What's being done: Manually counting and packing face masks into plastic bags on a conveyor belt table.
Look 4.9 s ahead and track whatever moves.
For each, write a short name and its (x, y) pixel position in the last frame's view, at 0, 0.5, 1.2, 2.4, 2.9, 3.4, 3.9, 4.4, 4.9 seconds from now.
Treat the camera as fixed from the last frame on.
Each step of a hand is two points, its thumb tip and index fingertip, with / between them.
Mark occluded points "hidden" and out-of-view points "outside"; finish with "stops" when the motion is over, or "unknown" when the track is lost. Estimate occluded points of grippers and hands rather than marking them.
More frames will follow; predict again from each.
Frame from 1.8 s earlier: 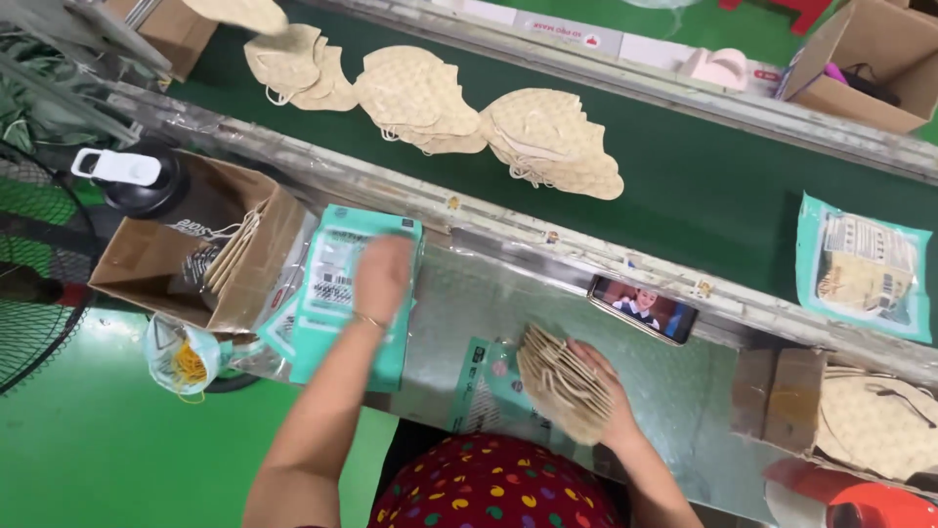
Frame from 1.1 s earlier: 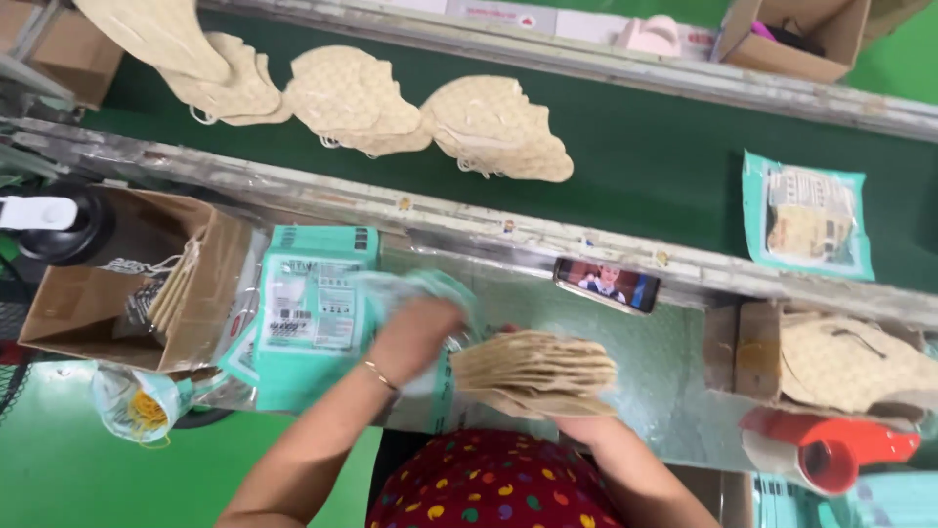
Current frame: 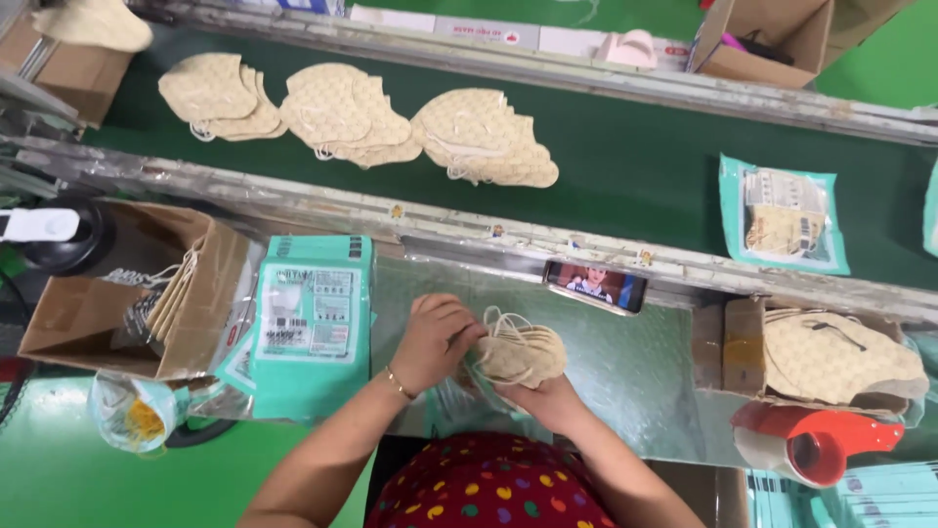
stack of beige face masks: (516, 355) (496, 402) (505, 397) (806, 212) stops
stack of beige face masks: (482, 138) (482, 138) (482, 138) (610, 161) (553, 352) (544, 352) (523, 396) (550, 357) (534, 366)
teal plastic mask bag: (476, 384) (486, 388) (505, 388) (806, 203) stops
left hand: (480, 334)/(479, 324) (524, 352)/(520, 344) (523, 370)/(516, 361) (617, 190)/(619, 175) (531, 380)/(534, 305) (518, 377)/(527, 307) (496, 375)/(513, 348) (327, 271)/(319, 258) (335, 270)/(320, 264)
right hand: (503, 387)/(499, 355) (509, 401)/(503, 389) (528, 379)/(527, 354) (631, 349)/(643, 331) (543, 400)/(560, 346) (536, 399)/(559, 344) (524, 390)/(536, 352) (535, 357)/(525, 334) (529, 371)/(535, 348)

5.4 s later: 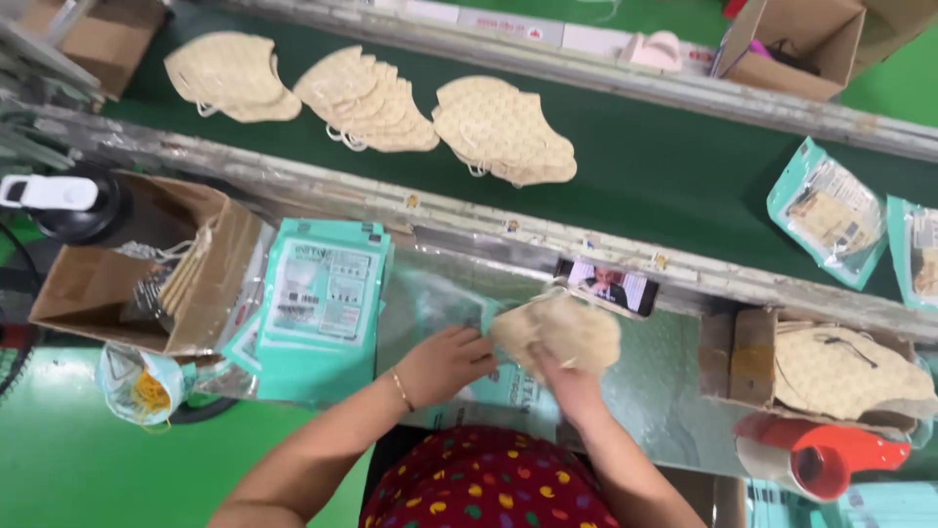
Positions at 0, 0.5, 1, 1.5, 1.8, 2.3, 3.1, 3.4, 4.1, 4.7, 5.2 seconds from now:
stack of beige face masks: (557, 334) (531, 349) (509, 380) (531, 382) (594, 293) (896, 234) stops
stack of beige face masks: (503, 131) (503, 131) (503, 131) (503, 131) (503, 131) (567, 224) (541, 354) (539, 362) (548, 342) (573, 327) (535, 342)
teal plastic mask bag: (447, 326) (480, 377) (502, 367) (528, 373) (603, 288) (868, 224) stops
teal plastic mask bag: (322, 301) (322, 301) (322, 301) (322, 301) (322, 301) (322, 301) (322, 301) (322, 301) (314, 302) (465, 303) (471, 366)
left hand: (472, 372)/(490, 365) (483, 321)/(483, 318) (502, 316)/(497, 310) (525, 349)/(516, 343) (511, 244)/(512, 223) (552, 240)/(565, 237) (511, 361)/(530, 304) (510, 369)/(525, 314) (333, 247)/(328, 239) (472, 358)/(488, 352) (486, 324)/(483, 317)
right hand: (532, 352)/(534, 329) (516, 382)/(515, 352) (526, 379)/(528, 361) (542, 366)/(543, 360) (637, 323)/(628, 321) (604, 331)/(649, 292) (539, 373)/(585, 308) (526, 390)/(561, 321) (544, 351)/(542, 321) (545, 344)/(552, 321) (519, 377)/(514, 348)

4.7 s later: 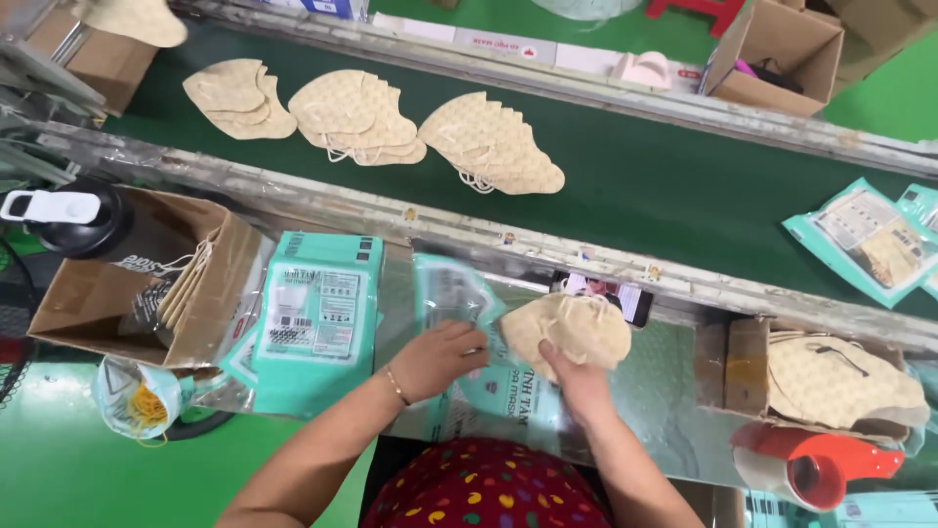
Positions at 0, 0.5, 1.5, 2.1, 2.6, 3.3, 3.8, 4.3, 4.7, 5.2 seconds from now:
stack of beige face masks: (567, 331) (530, 348) (506, 389) (547, 300) (843, 236) stops
stack of beige face masks: (490, 144) (490, 144) (490, 144) (490, 144) (516, 164) (516, 370) (536, 348) (544, 329) (513, 338) (513, 341)
teal plastic mask bag: (457, 311) (465, 375) (503, 381) (547, 297) (829, 226) stops
teal plastic mask bag: (315, 318) (315, 318) (315, 318) (315, 318) (315, 318) (315, 318) (307, 319) (434, 316) (449, 366) (453, 364)
left hand: (467, 365)/(482, 359) (480, 331)/(477, 324) (515, 360)/(512, 354) (491, 255)/(485, 231) (514, 196)/(521, 182) (490, 354)/(497, 319) (329, 271)/(318, 263) (451, 365)/(462, 357) (462, 338)/(464, 312) (462, 311)/(458, 309)
right hand: (539, 349)/(546, 326) (514, 383)/(509, 354) (520, 363)/(518, 354) (594, 328)/(586, 325) (578, 320)/(604, 290) (509, 370)/(532, 313) (524, 365)/(518, 341) (515, 349)/(515, 333) (508, 362)/(501, 332) (503, 366)/(496, 342)

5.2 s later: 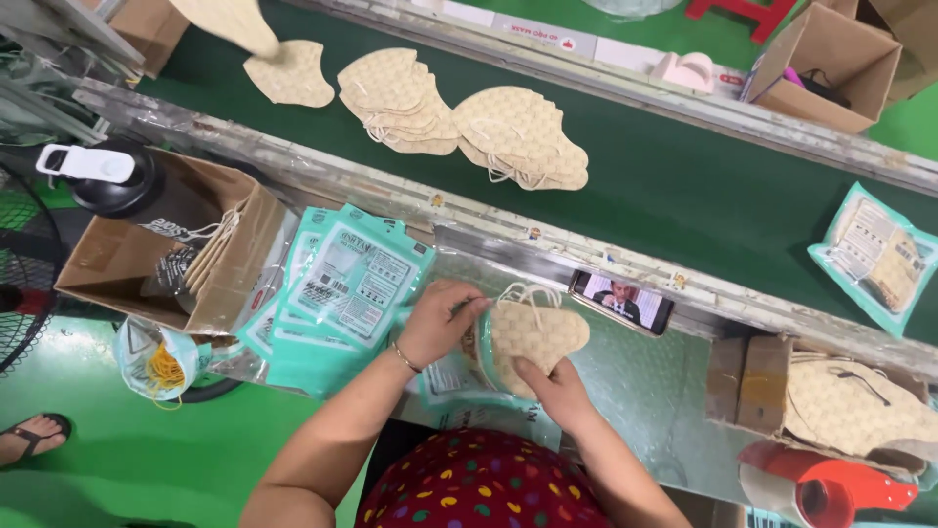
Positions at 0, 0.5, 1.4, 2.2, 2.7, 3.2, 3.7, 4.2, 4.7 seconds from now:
stack of beige face masks: (531, 340) (476, 376) (539, 316) (727, 205) stops
stack of beige face masks: (519, 138) (519, 138) (519, 138) (608, 299) (574, 309) (573, 315) (571, 323) (566, 311) (556, 295)
teal plastic mask bag: (472, 356) (476, 361) (544, 313) (719, 194) stops
left hand: (485, 305)/(481, 303) (494, 297)/(486, 299) (515, 276)/(517, 257) (526, 308)/(518, 243) (525, 316)/(506, 266) (522, 322)/(512, 280) (517, 333)/(512, 294) (508, 329)/(520, 322) (496, 311)/(508, 304)
right hand: (518, 365)/(513, 340) (520, 374)/(516, 354) (585, 340)/(581, 336) (589, 323)/(599, 293) (559, 337)/(558, 310) (557, 341)/(556, 315) (555, 348)/(558, 315) (570, 341)/(571, 317) (604, 338)/(603, 318)

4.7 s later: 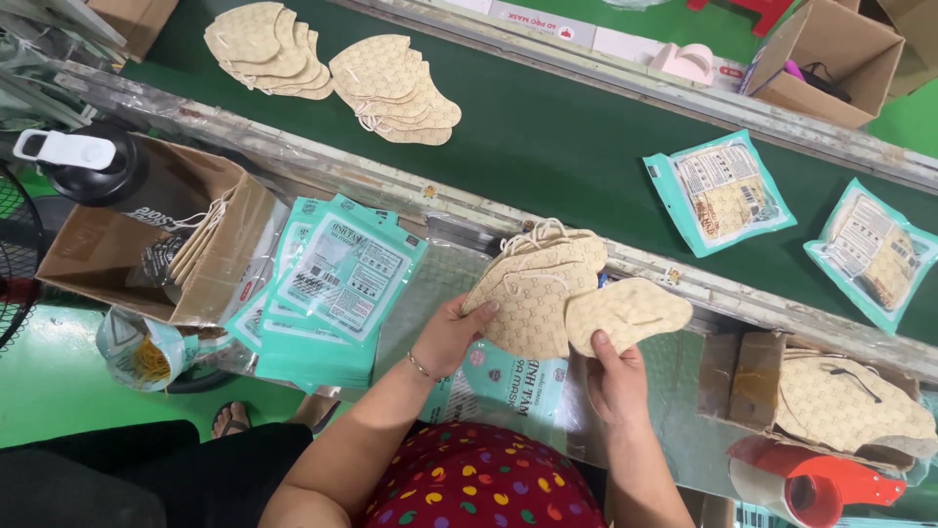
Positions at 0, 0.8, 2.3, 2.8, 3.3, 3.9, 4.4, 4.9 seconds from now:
stack of beige face masks: (554, 293) (564, 309) (518, 345) (521, 344) (541, 314) (523, 322) (483, 374) (497, 385)
teal plastic mask bag: (349, 268) (349, 268) (349, 268) (351, 282) (434, 286) (464, 350) (473, 356) (497, 376)
left hand: (493, 308)/(505, 300) (506, 336)/(520, 314) (462, 331)/(484, 291) (379, 252)/(370, 240) (456, 321)/(474, 309) (468, 291)/(466, 285) (509, 325)/(508, 318) (517, 346)/(508, 341)
right hand: (601, 336)/(600, 315) (556, 348)/(599, 303) (512, 368)/(525, 315) (522, 347)/(524, 315) (520, 349)/(528, 313) (526, 344)/(519, 329) (499, 381)/(499, 368) (523, 351)/(524, 346)

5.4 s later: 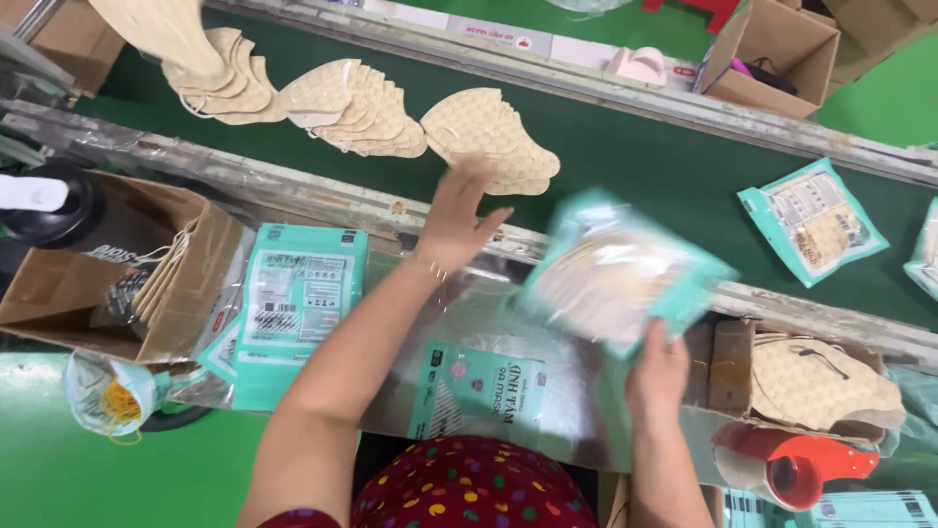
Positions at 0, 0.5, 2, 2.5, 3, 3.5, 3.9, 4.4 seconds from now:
stack of beige face masks: (608, 286) (890, 272) stops
stack of beige face masks: (491, 141) (582, 344) (533, 346) (527, 348) (517, 359) (520, 338) (491, 348) (476, 380)
teal plastic mask bag: (619, 276) (873, 261) stops
teal plastic mask bag: (299, 305) (299, 305) (299, 305) (306, 305) (341, 281) (424, 328) (438, 372) (481, 368)
left hand: (507, 216)/(495, 179) (535, 330)/(560, 320) (438, 312)/(435, 288) (325, 255)/(310, 241) (364, 275)/(363, 260) (469, 368)/(480, 359) (454, 323)/(456, 321) (483, 326)/(476, 326)
right hand: (646, 321)/(633, 312) (564, 344)/(601, 307) (519, 370)/(518, 337) (512, 372)/(513, 342) (515, 349)/(500, 337) (485, 368)/(481, 340) (490, 383)/(486, 359) (510, 378)/(513, 362)

